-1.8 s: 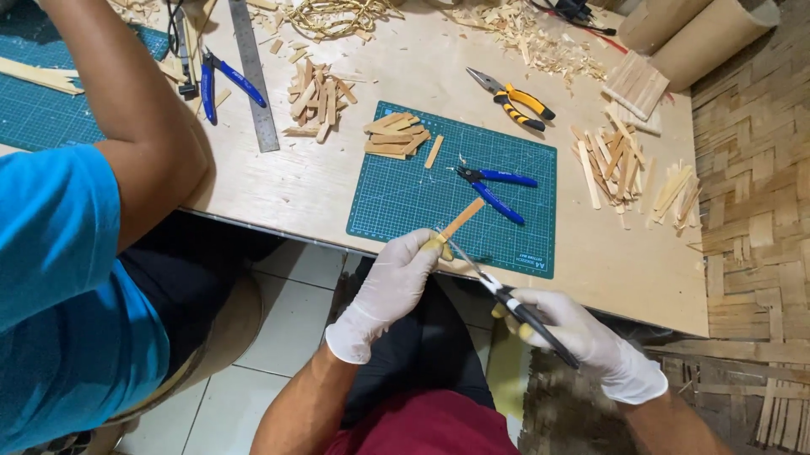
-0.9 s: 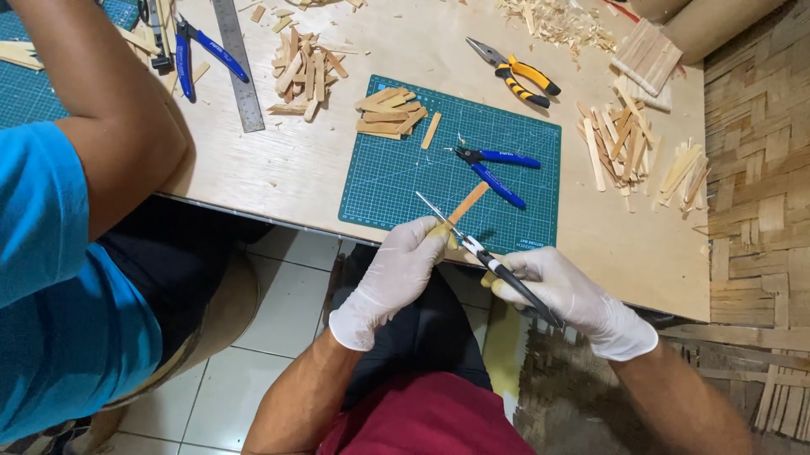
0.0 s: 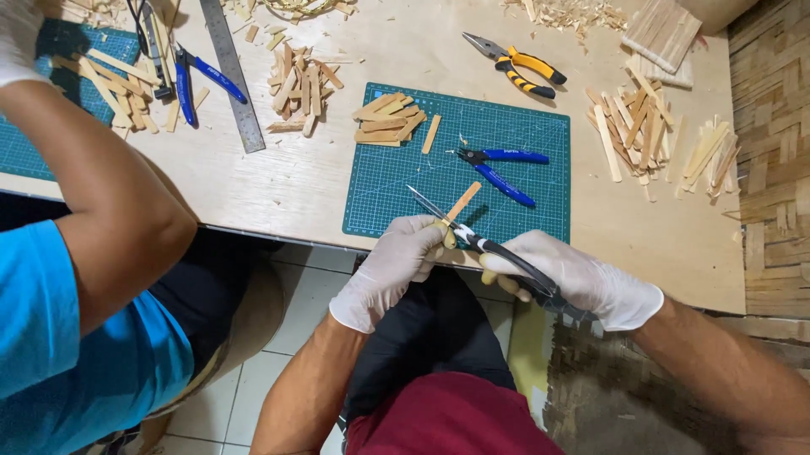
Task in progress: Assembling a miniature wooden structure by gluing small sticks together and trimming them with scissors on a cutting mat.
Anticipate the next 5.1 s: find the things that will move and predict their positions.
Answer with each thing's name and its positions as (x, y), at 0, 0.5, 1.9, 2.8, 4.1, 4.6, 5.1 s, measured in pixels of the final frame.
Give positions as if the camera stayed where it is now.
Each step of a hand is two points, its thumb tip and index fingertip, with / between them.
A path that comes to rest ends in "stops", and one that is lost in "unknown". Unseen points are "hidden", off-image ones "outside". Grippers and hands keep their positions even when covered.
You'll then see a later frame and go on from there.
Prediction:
black and white scissors: (466, 235) (460, 229) (596, 169) stops
miniature wooden structure: (447, 236) (442, 230) (369, 183) (422, 186) (430, 186) (422, 182) (427, 175)
orange-brown wooden stick: (464, 200) (460, 195) (389, 168) (437, 172) (440, 181) hidden hidden
left hand: (445, 239)/(452, 244) (440, 229)/(445, 235) (372, 181)/(368, 156) (429, 183)/(421, 185) (440, 187)/(427, 178) (430, 184)/(420, 178) (427, 183)/(423, 174)
right hand: (475, 261)/(498, 293) (472, 257)/(489, 285) (531, 193)/(521, 179) (464, 168)/(453, 165) (446, 163)/(437, 168) (426, 193)/(433, 167) (427, 180)/(431, 169)

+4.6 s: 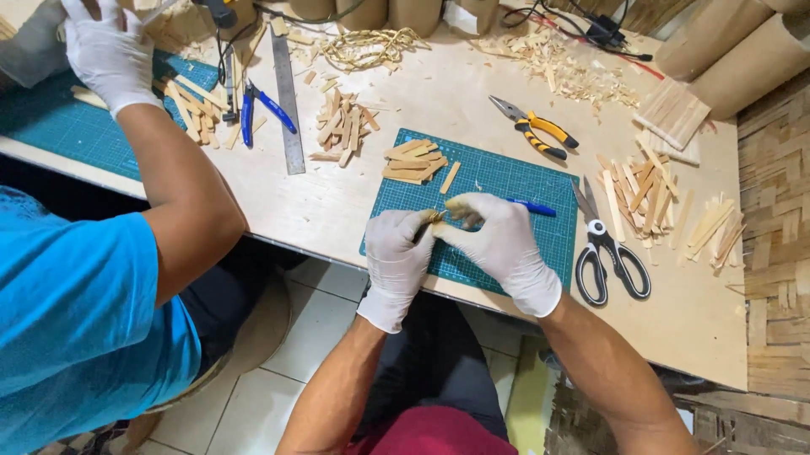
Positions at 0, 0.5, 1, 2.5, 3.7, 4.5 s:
left hand: (441, 222)/(433, 216) (439, 221)/(436, 212) (437, 226)/(436, 216) (439, 226)/(442, 221) (442, 220)/(450, 213) (447, 223)/(445, 214)
right hand: (436, 229)/(445, 207) (439, 218)/(443, 208) (439, 219)/(445, 195) (445, 216)/(450, 209) stops

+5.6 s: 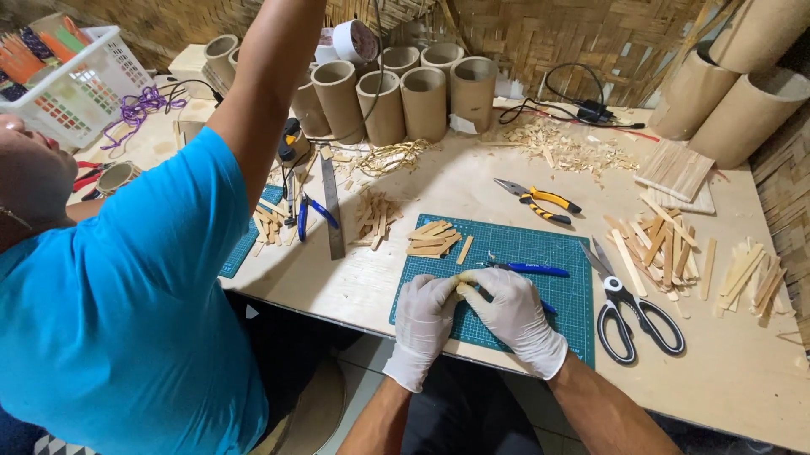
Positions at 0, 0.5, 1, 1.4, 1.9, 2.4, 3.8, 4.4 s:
miniature wooden structure: (459, 286) (458, 285) (454, 287) (414, 249) (456, 258) (475, 266) (456, 284) (456, 283)
left hand: (458, 291)/(459, 280) (457, 292)/(457, 282) (454, 287)/(456, 279) (418, 253)/(422, 253) (456, 262)/(467, 254) (479, 270)/(476, 260) (459, 285)/(455, 278) (460, 284)/(455, 272)
right hand: (459, 287)/(459, 276) (458, 286)/(458, 277) (477, 278)/(478, 259) (673, 227)/(682, 221) (621, 248)/(625, 243) (624, 232)/(636, 236) (468, 267)/(459, 258) (458, 288)/(461, 278)

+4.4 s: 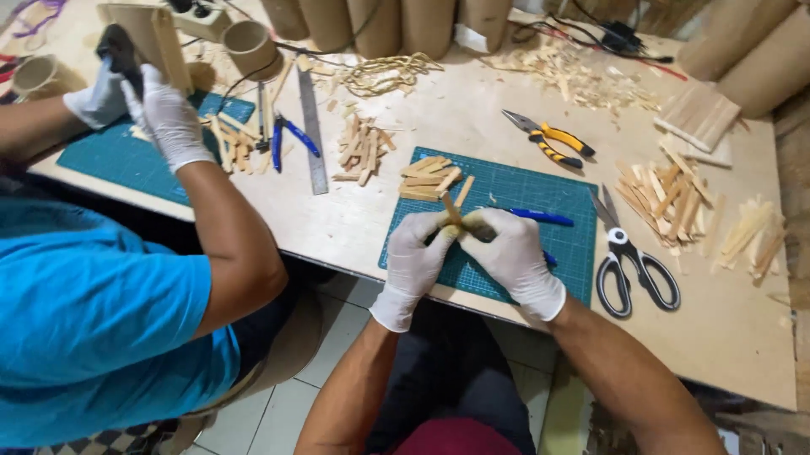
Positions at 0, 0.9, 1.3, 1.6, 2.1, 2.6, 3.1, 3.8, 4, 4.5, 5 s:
miniature wooden structure: (456, 226) (462, 235) (463, 231) (466, 230) (466, 226) (459, 222) (466, 228) (468, 229) (470, 226) (470, 222) (474, 232)
pale wooden stick: (451, 209) (458, 221) (464, 217) (468, 218) (467, 212) (437, 197) (460, 211) (468, 218) (473, 220) (479, 204) (484, 198)
left hand: (460, 228)/(456, 214) (465, 234)/(460, 225) (463, 232)/(462, 226) (464, 232)/(465, 227) (467, 228)/(466, 222) (466, 217)/(460, 211) (466, 224)/(462, 217) (466, 231)/(462, 226) (470, 230)/(467, 226) (477, 229)/(469, 217) (475, 225)/(483, 224)
right hand: (458, 233)/(462, 222) (460, 238)/(465, 230) (472, 229)/(470, 218) (470, 225)/(470, 215) (468, 223)/(471, 211) (464, 228)/(467, 221) (461, 234)/(470, 227) (470, 244)/(470, 223) (477, 225)/(475, 209) stops

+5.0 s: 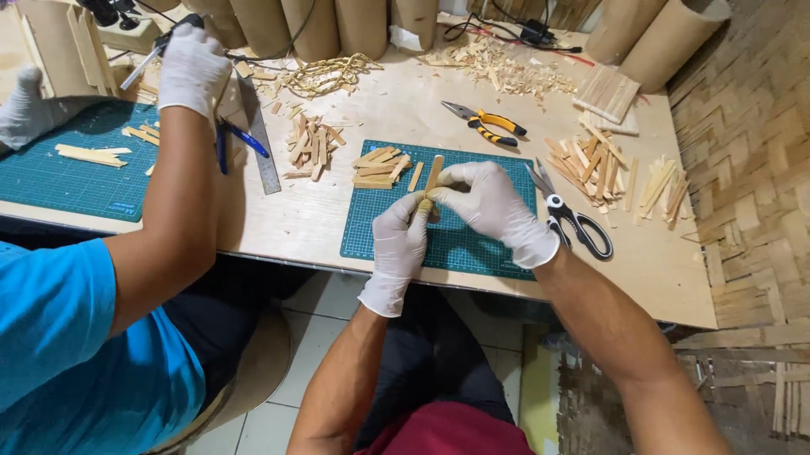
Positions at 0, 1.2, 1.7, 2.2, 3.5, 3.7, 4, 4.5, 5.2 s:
black and white scissors: (554, 202) (568, 201) (487, 262) (467, 263) (448, 254) (449, 256) (445, 249) (446, 250) (538, 192)
miniature wooden structure: (429, 206) (408, 202) (402, 230) (420, 251) (424, 247) (427, 252) (425, 251) (425, 251) (394, 211)
pale wooden stick: (434, 173) (415, 176) (410, 200) (437, 222) (434, 219) (435, 223) (434, 223) (435, 226) (447, 189)
left hand: (429, 199)/(437, 198) (405, 198)/(420, 196) (400, 225)/(410, 235) (422, 248)/(425, 267) (427, 244)/(430, 251) (427, 247)/(429, 255) (423, 245)/(425, 254) (425, 243)/(427, 252) (396, 206)/(402, 200)
right hand: (430, 195)/(427, 184) (579, 233)/(598, 240) (506, 303)/(499, 291) (479, 297)/(481, 287) (469, 277)/(494, 292) (469, 281)/(496, 294) (446, 270)/(474, 290) (450, 272)/(478, 291) (540, 216)/(572, 232)

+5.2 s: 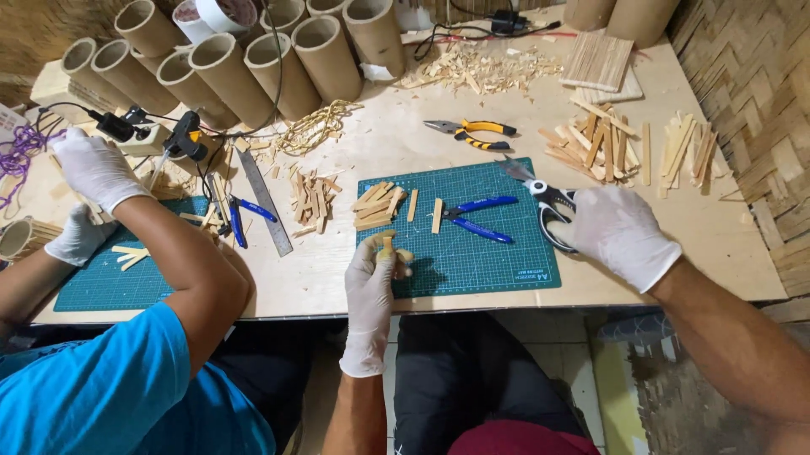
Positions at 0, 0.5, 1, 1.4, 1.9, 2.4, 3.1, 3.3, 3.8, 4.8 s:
miniature wooden structure: (390, 249) (396, 246) (404, 248) (423, 249) (418, 247) (417, 243) (423, 249) (418, 246) (416, 243) (412, 240)
pale wooden stick: (437, 215) (436, 222) (410, 214) (418, 233) hidden hidden hidden hidden hidden hidden
left hand: (390, 245)/(396, 237) (406, 244)/(402, 248) (413, 244)/(409, 240) (430, 246)/(418, 245) (418, 244)/(409, 243) (420, 249)/(411, 243) (423, 248)/(417, 249) (426, 245)/(419, 251) (426, 244)/(414, 235) (422, 241)/(412, 241)
right hand: (543, 216)/(584, 224) (434, 217)/(435, 213) (412, 218)/(406, 219) (424, 238)/(413, 223) (428, 244)/(413, 237) (420, 240)/(411, 235) (421, 239)/(416, 234) (418, 242)/(413, 236) (419, 237)/(413, 235) (418, 241)/(412, 228)

